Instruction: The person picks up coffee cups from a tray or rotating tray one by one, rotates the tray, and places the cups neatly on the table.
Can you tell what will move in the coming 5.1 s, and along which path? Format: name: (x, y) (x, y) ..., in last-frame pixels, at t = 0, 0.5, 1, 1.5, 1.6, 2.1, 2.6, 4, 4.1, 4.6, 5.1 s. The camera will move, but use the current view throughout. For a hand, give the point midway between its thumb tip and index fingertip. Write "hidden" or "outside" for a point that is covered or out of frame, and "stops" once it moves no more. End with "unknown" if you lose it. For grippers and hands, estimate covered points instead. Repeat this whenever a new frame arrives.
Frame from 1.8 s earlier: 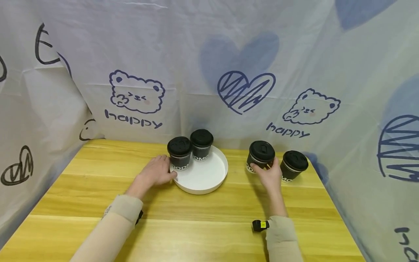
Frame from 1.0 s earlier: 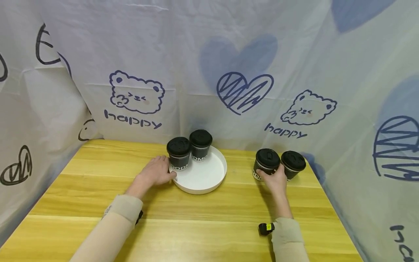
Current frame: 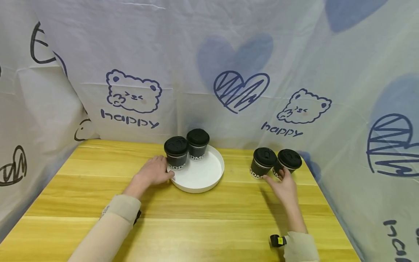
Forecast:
black lidded coffee cup: (198, 143) (198, 143) (198, 143) (198, 143) (198, 143) (198, 143) (198, 143) (202, 145) (202, 145) (205, 146) (207, 148)
black lidded coffee cup: (176, 152) (176, 152) (176, 152) (176, 152) (176, 152) (176, 152) (176, 152) (180, 148) (180, 148) (181, 147) (184, 145)
right hand: (270, 168) (267, 158) (235, 151) (221, 154) (221, 155) (220, 159) (221, 161) (220, 156) (220, 156) (221, 160) (219, 166)

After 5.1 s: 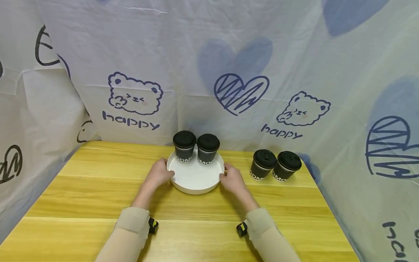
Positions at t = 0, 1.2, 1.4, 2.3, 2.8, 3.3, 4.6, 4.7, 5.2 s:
black lidded coffee cup: (208, 149) (210, 151) (210, 151) (212, 153) (213, 155) (213, 156) (214, 159) stops
black lidded coffee cup: (185, 146) (188, 145) (189, 144) (192, 144) (194, 144) (196, 143) (202, 144) stops

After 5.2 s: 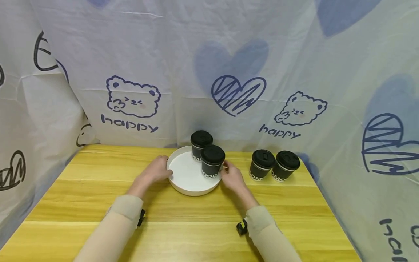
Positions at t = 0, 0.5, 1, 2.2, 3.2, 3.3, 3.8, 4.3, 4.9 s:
black lidded coffee cup: (212, 161) (211, 161) (212, 161) (212, 160) (218, 157) (219, 157) (228, 160) (238, 166) (252, 174)
right hand: (220, 163) (214, 161) (211, 160) (210, 159) (215, 157) (217, 157) (225, 160) (234, 165) (248, 172)

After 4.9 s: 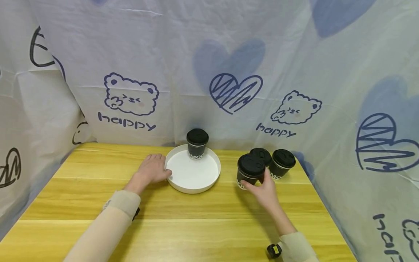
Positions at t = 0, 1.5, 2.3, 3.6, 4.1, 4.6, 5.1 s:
black lidded coffee cup: (249, 172) (283, 183) (295, 183) stops
right hand: (245, 170) (278, 182) (291, 182) (298, 167) (276, 152) (250, 147) (239, 148)

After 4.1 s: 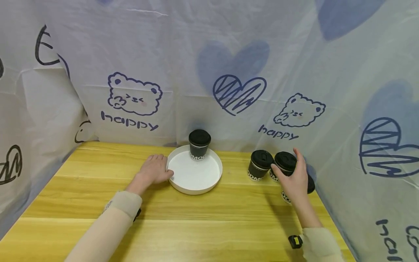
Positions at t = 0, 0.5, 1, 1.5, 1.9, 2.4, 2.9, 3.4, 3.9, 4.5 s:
right hand: (279, 155) (252, 149) (241, 150) (231, 150) (222, 157) (219, 162) (219, 163) (219, 166) (221, 165) (219, 161)

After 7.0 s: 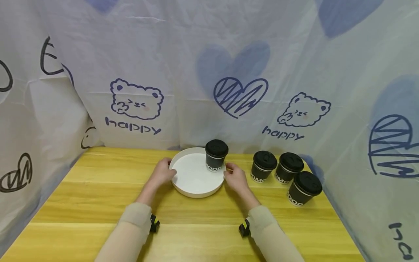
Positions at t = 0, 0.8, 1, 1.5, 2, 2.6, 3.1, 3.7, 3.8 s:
black lidded coffee cup: (216, 155) (217, 157) (218, 158) (218, 159) (218, 161) stops

